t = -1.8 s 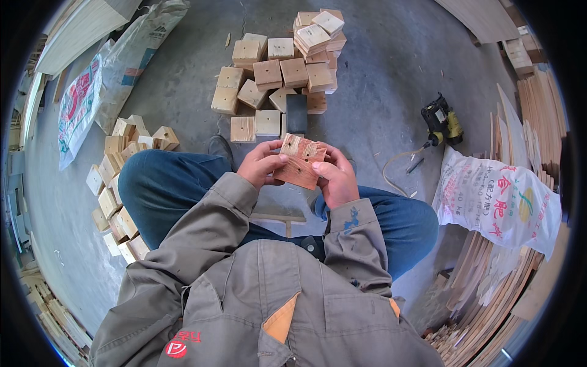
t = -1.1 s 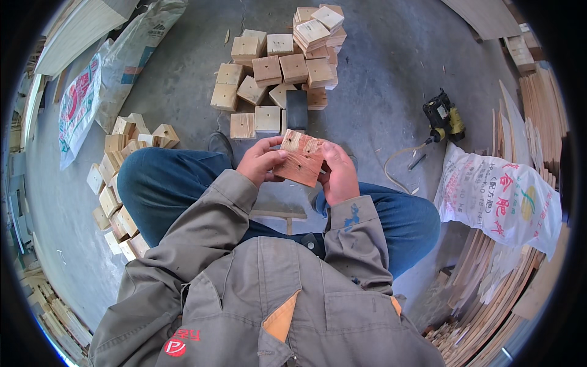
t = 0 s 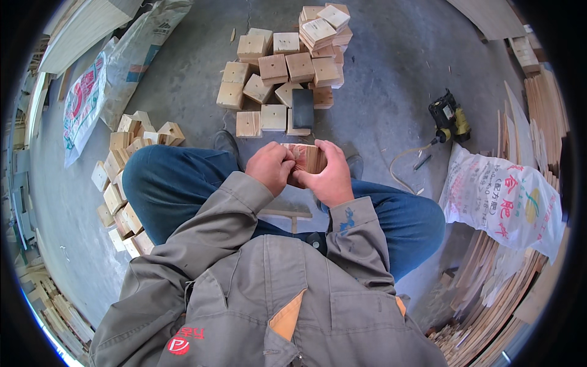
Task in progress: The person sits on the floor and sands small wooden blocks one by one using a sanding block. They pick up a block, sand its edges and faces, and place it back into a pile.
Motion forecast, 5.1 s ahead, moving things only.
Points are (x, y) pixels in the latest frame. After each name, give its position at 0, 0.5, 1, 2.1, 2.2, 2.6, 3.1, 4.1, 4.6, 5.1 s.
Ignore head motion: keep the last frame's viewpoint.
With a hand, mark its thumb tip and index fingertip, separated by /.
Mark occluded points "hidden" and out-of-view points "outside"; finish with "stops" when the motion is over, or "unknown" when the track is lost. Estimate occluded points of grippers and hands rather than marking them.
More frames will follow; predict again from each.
reddish layered wooden block: (304, 161) (320, 150) (312, 147) (267, 126) (263, 125) (233, 114) (157, 97) (285, 141) (173, 134) (174, 251)
left hand: (291, 163)/(288, 161) (277, 150)/(275, 149) (289, 145)/(283, 130) (249, 122)/(271, 129) (249, 122)/(267, 127) (230, 113)/(236, 117) (137, 108)/(182, 97) (255, 146)/(292, 132) (192, 171)/(161, 120) (178, 260)/(169, 247)
right hand: (298, 174)/(319, 143) (316, 162)/(342, 133) (311, 165)/(339, 129) (330, 144)/(335, 134) (329, 144)/(333, 134) (328, 145)/(333, 135) (321, 152)/(329, 136) (320, 149)/(333, 137) (333, 147)/(339, 133) (327, 155)/(330, 145)

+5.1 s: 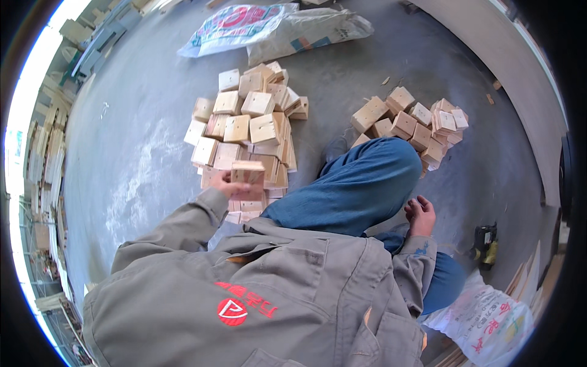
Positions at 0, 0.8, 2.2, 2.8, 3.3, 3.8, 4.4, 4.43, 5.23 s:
reddish layered wooden block: (247, 180) (255, 216) (215, 217) (216, 212) (215, 209) (206, 205) hidden hidden hidden
left hand: (247, 188)/(242, 174) (252, 218)/(249, 216) (208, 218)/(214, 223) (205, 212)/(209, 213) (203, 205)/(207, 206) (194, 204)/(199, 211) (276, 79)/(275, 79) (288, 67)/(287, 63) (389, 133)/(399, 111)
right hand: (414, 200)/(417, 196) (405, 207)/(406, 206) (396, 200)/(396, 199) (396, 203)/(395, 202) (397, 211)/(395, 209) (389, 205)/(393, 202) (398, 197)/(407, 191) (398, 196)/(407, 190) (407, 193)/(413, 189)

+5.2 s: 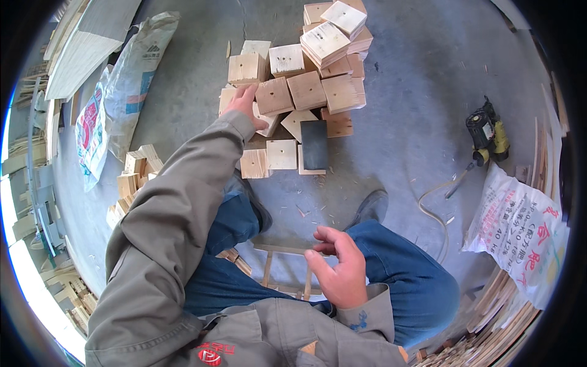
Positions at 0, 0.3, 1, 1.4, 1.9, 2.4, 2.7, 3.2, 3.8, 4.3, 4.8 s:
tan layered wooden block with a center hole: (274, 96) (275, 96) (258, 171) (282, 241) (288, 243) (285, 250) (287, 255) (290, 259) (287, 254) (289, 258) (285, 254)
left hand: (264, 124)/(255, 84) (266, 117)/(258, 82) (243, 169)/(230, 131) (262, 247)/(253, 192) (282, 266)/(268, 214) (282, 267)/(272, 218) (283, 269)/(277, 224) (284, 272)/(282, 231) (282, 268)/(281, 227) (284, 270)/(286, 232) (282, 270)/(283, 228)
right hand: (308, 256)/(320, 231) (311, 256)/(322, 232) (313, 231)/(328, 208) (313, 240)/(315, 213) (296, 247)/(306, 213) (304, 238)/(320, 216) (300, 246)/(307, 230) (317, 234)/(323, 224) (303, 250)/(301, 239) (310, 244)/(311, 235) (307, 248)/(311, 237)

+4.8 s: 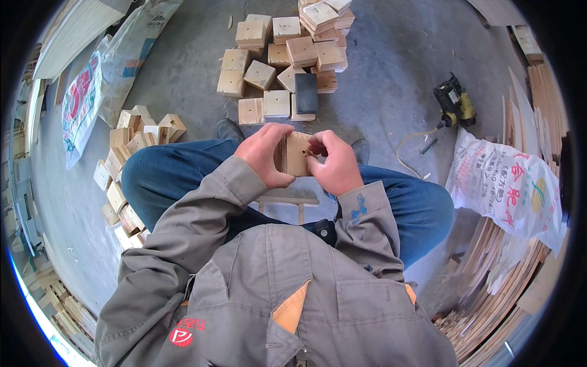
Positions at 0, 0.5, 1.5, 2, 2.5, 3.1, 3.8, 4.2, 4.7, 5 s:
tan layered wooden block with a center hole: (294, 153) (296, 158) (299, 162) (303, 147) (307, 145) (305, 138) (324, 127) (310, 130) (289, 132) (292, 139)
left hand: (289, 176)/(292, 129) (291, 180)/(298, 135) (287, 181)/(294, 139) (294, 168)/(283, 118) (296, 172)/(293, 115) (297, 167)/(286, 106) (297, 160)/(284, 105) (285, 125)/(282, 125) (277, 126)/(283, 121) (280, 130)/(289, 127)
right hand: (311, 156)/(314, 144) (309, 158)/(313, 150) (339, 147)/(344, 142) (333, 130)/(338, 127) (314, 141)/(316, 132) (325, 132)/(319, 129) (349, 126)/(336, 126) (324, 131)/(329, 123) (328, 133)/(333, 121) (324, 136)/(330, 123)

